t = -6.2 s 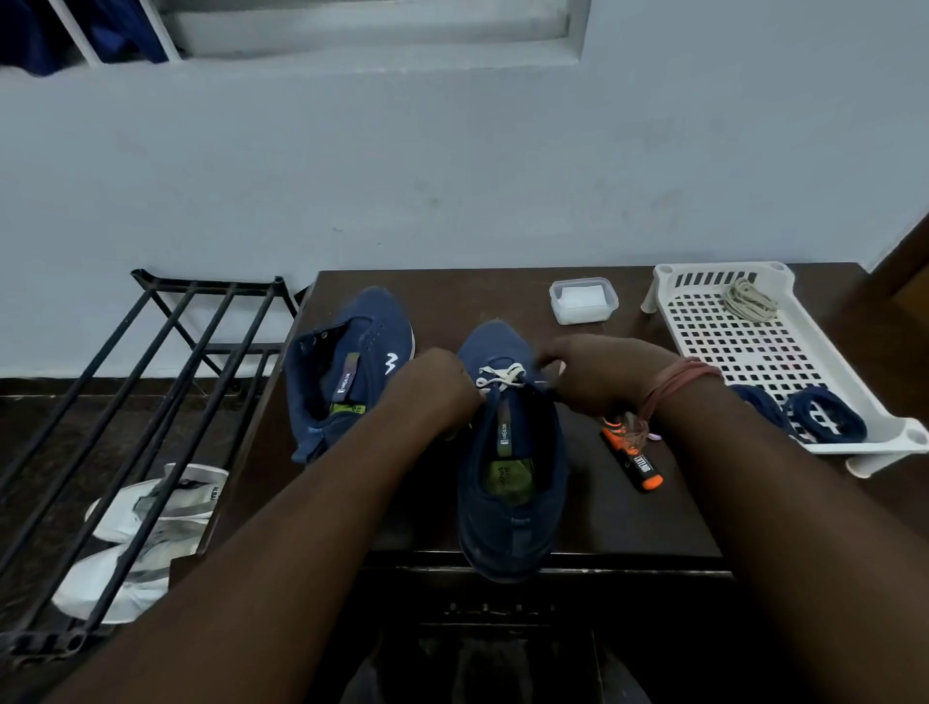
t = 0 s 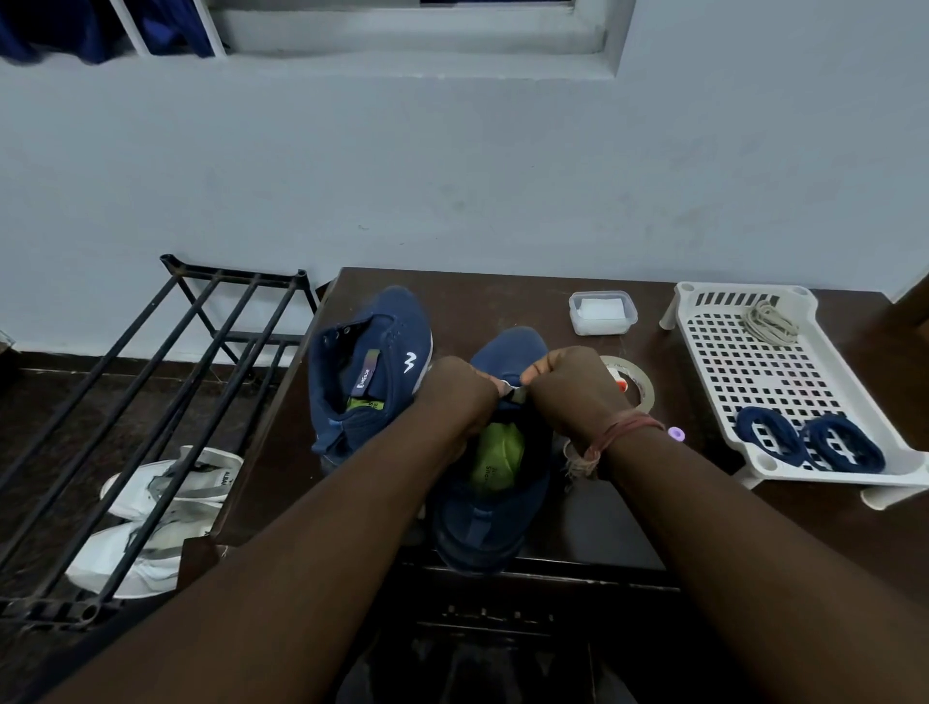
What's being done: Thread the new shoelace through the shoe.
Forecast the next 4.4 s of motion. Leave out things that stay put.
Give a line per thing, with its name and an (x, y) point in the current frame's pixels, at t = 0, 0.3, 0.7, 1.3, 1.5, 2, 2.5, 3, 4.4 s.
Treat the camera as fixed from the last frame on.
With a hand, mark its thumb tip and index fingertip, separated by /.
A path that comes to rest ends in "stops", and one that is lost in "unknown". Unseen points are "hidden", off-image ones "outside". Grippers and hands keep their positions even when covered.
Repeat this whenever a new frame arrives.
off-white shoelace: (511, 388) (512, 390) (512, 390) (510, 392) (509, 393) (507, 392) (504, 390) (508, 392) (482, 399)
left hand: (497, 386)/(488, 389) (494, 387)/(490, 389) (498, 388)/(495, 395) (488, 382)/(488, 390) (494, 390)/(491, 395) (497, 389)/(494, 399) (489, 382)/(485, 388) (503, 390)/(495, 396) (450, 377)/(442, 381)
right hand: (537, 375)/(530, 380) (542, 379)/(534, 380) (535, 382)/(526, 384) (532, 384)/(536, 384) (530, 381)/(524, 384) (529, 386)/(525, 387) (536, 386)/(531, 388) (527, 388)/(519, 386) (512, 389)/(513, 398)

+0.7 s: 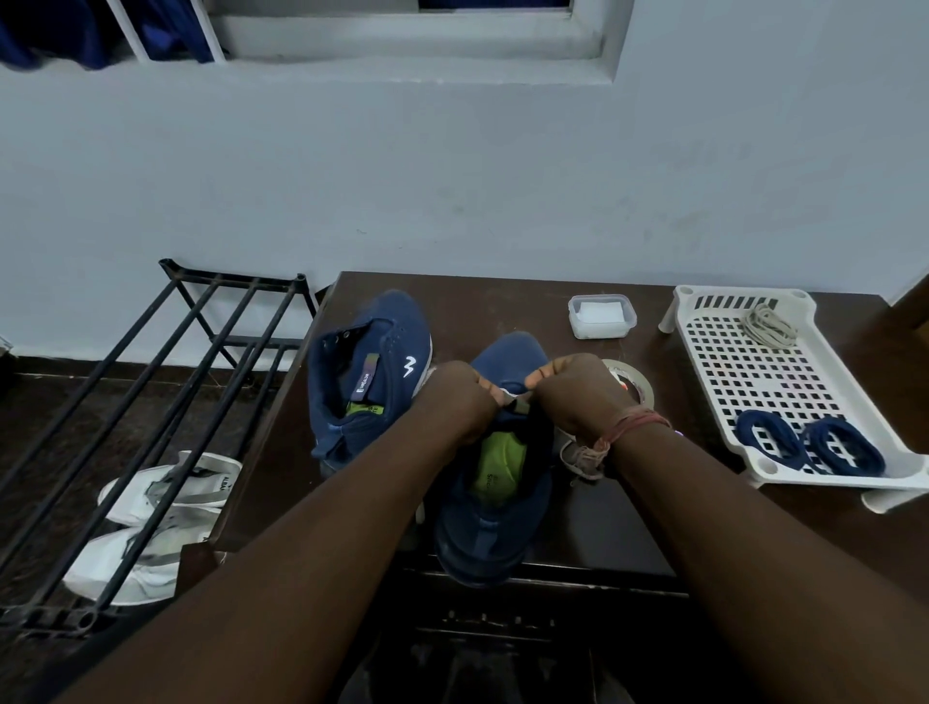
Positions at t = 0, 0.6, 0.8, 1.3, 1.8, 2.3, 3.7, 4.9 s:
off-white shoelace: (512, 395) (510, 396) (510, 398) (507, 397) (504, 395) (508, 397) (482, 404) (473, 394)
left hand: (498, 393)/(496, 400) (489, 387)/(488, 395) (494, 395)/(491, 400) (497, 394)/(494, 404) (489, 387)/(485, 393) (504, 395)/(495, 401) (450, 382)/(442, 386) (451, 355)/(471, 360)
right hand: (536, 386)/(526, 389) (532, 389)/(536, 389) (530, 386)/(525, 389) (529, 391)/(525, 391) (536, 391)/(531, 392) (528, 392)/(520, 391) (512, 394)/(513, 403) (505, 395)/(509, 370)

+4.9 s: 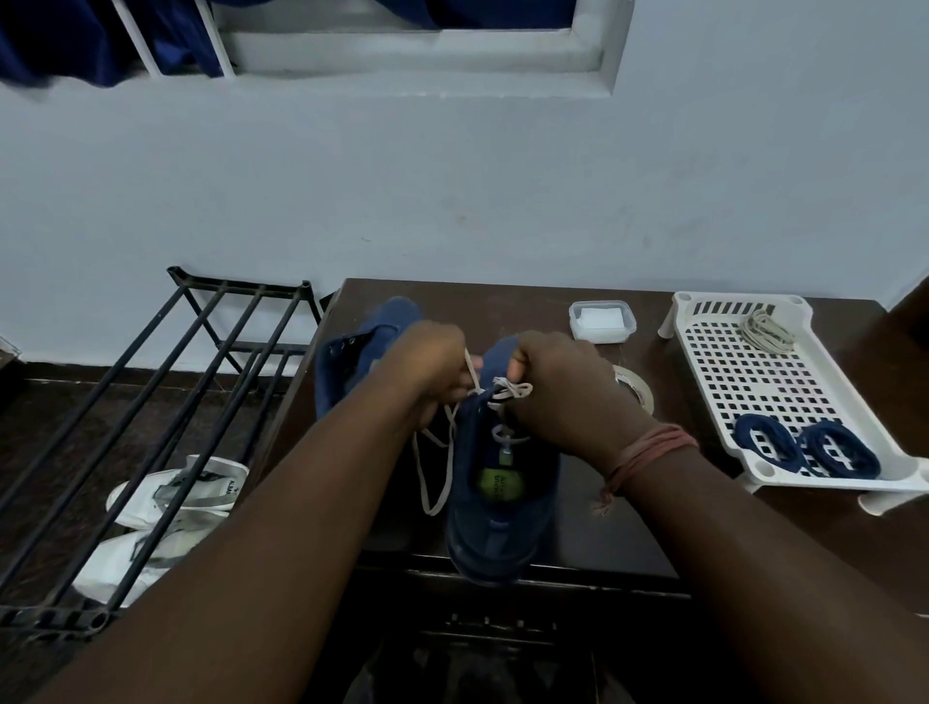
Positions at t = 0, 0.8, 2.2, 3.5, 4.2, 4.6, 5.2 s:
off-white shoelace: (476, 398) (454, 385) (479, 408) (512, 387) (506, 387) (511, 397) (521, 397)
left hand: (454, 360)/(474, 364) (441, 297)/(445, 308) (483, 359)/(460, 389) (518, 370)/(544, 325) (518, 374)/(521, 357) (541, 368)/(526, 383) (500, 383)/(491, 390)
right hand: (507, 399)/(512, 374) (559, 415)/(566, 400) (534, 380)/(546, 389) (519, 352)/(520, 371) (489, 419)/(514, 432) (503, 399)/(505, 413) (533, 448)/(541, 445)

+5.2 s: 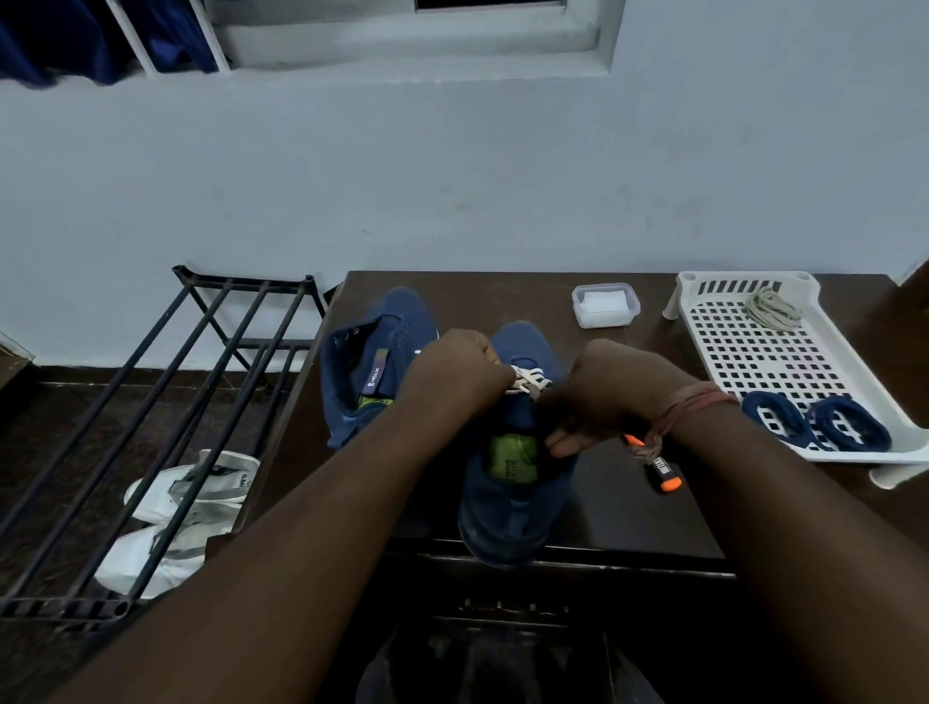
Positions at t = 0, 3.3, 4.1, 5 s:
left hand: (503, 367)/(495, 375) (502, 386)/(488, 386) (476, 349)/(472, 349) (466, 378)/(464, 387)
right hand: (538, 430)/(547, 427) (535, 380)/(542, 386) (615, 284)/(600, 285) (549, 339)/(567, 332)

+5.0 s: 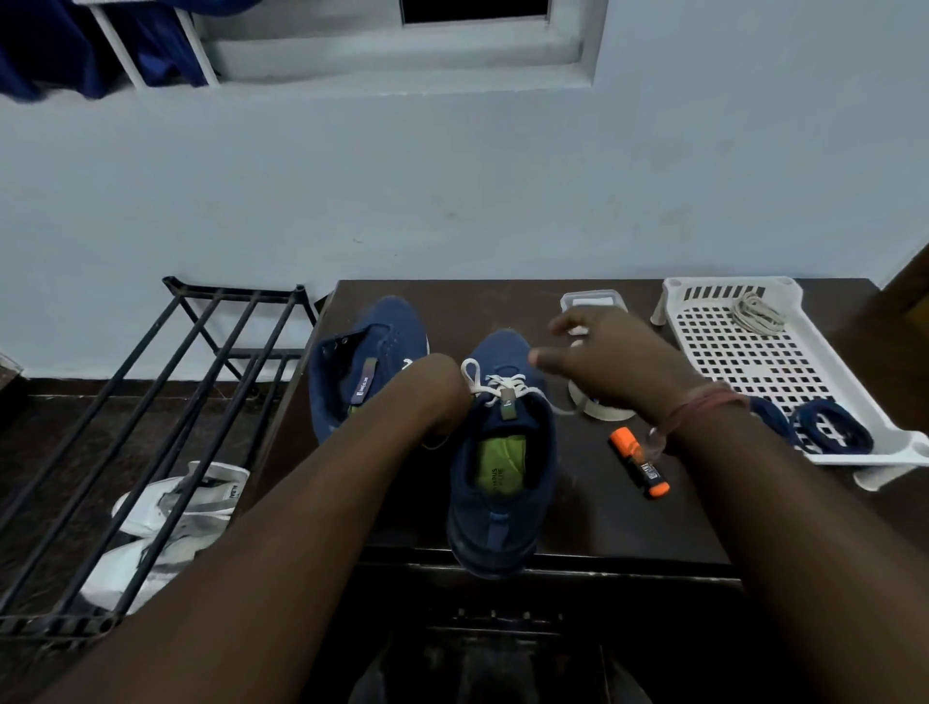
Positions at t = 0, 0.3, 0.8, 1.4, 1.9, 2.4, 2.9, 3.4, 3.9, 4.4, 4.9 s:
off-white shoelace: (502, 386) (500, 385) (507, 384) (496, 360) (502, 382) (524, 360) (418, 400) (428, 395) (427, 395) (544, 371) (499, 379)
left hand: (454, 386)/(453, 395) (464, 373)/(442, 386) (424, 361)/(406, 374) (428, 324)/(448, 324) (478, 339)/(475, 293) (514, 350)/(528, 362) (510, 382)/(519, 396) (508, 383)/(514, 400) (510, 387)/(516, 403) (503, 352)/(511, 355) (459, 388)/(463, 393)
right hand: (534, 347)/(552, 339) (530, 389)/(550, 386) (587, 363)/(603, 380) (588, 294)/(563, 274) (537, 347)/(541, 354) (525, 399)/(552, 401) (547, 390)/(543, 398) (543, 389)/(540, 396) (538, 389)/(539, 398) (538, 370)/(540, 381) (550, 380)/(548, 397)

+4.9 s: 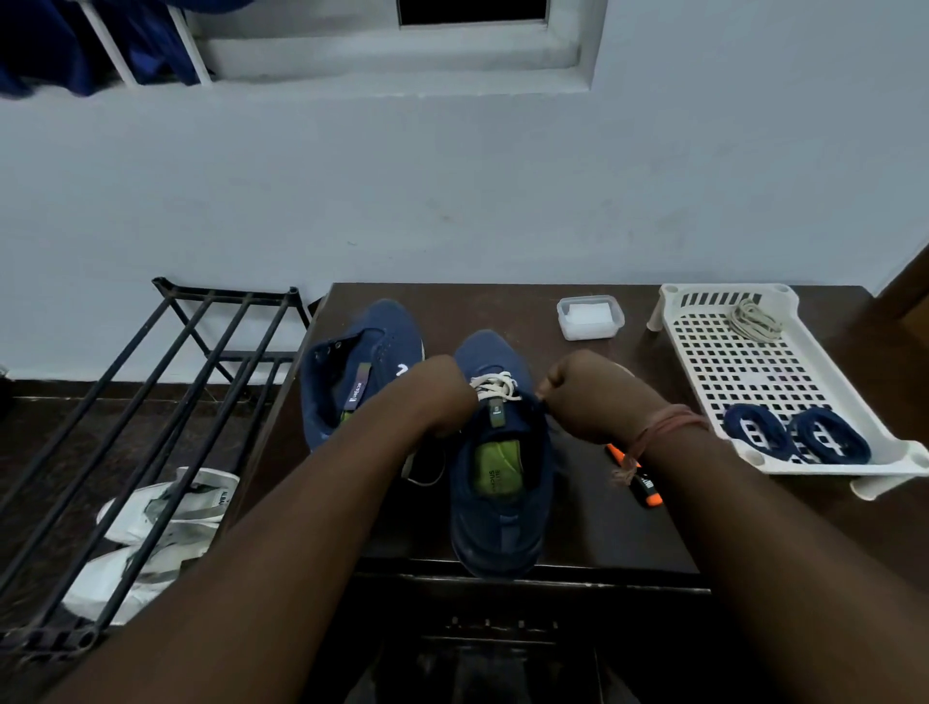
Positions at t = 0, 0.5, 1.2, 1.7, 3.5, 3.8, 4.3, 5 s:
off-white shoelace: (495, 386) (498, 388) (491, 390) (472, 386) (496, 379) (494, 379) (482, 382) (450, 398)
left hand: (455, 395)/(458, 400) (447, 394)/(448, 397) (418, 387)/(401, 398) (442, 312)/(435, 337) (478, 383)/(486, 382) (492, 391)/(480, 393) (472, 314)/(477, 325) (448, 409)/(457, 407)
right hand: (547, 388)/(544, 404) (594, 283)/(608, 308) (588, 379)/(595, 398) (559, 365)/(595, 386) (517, 393)/(509, 395) (522, 389)/(527, 375) (508, 288)/(498, 295) (480, 394)/(488, 410)

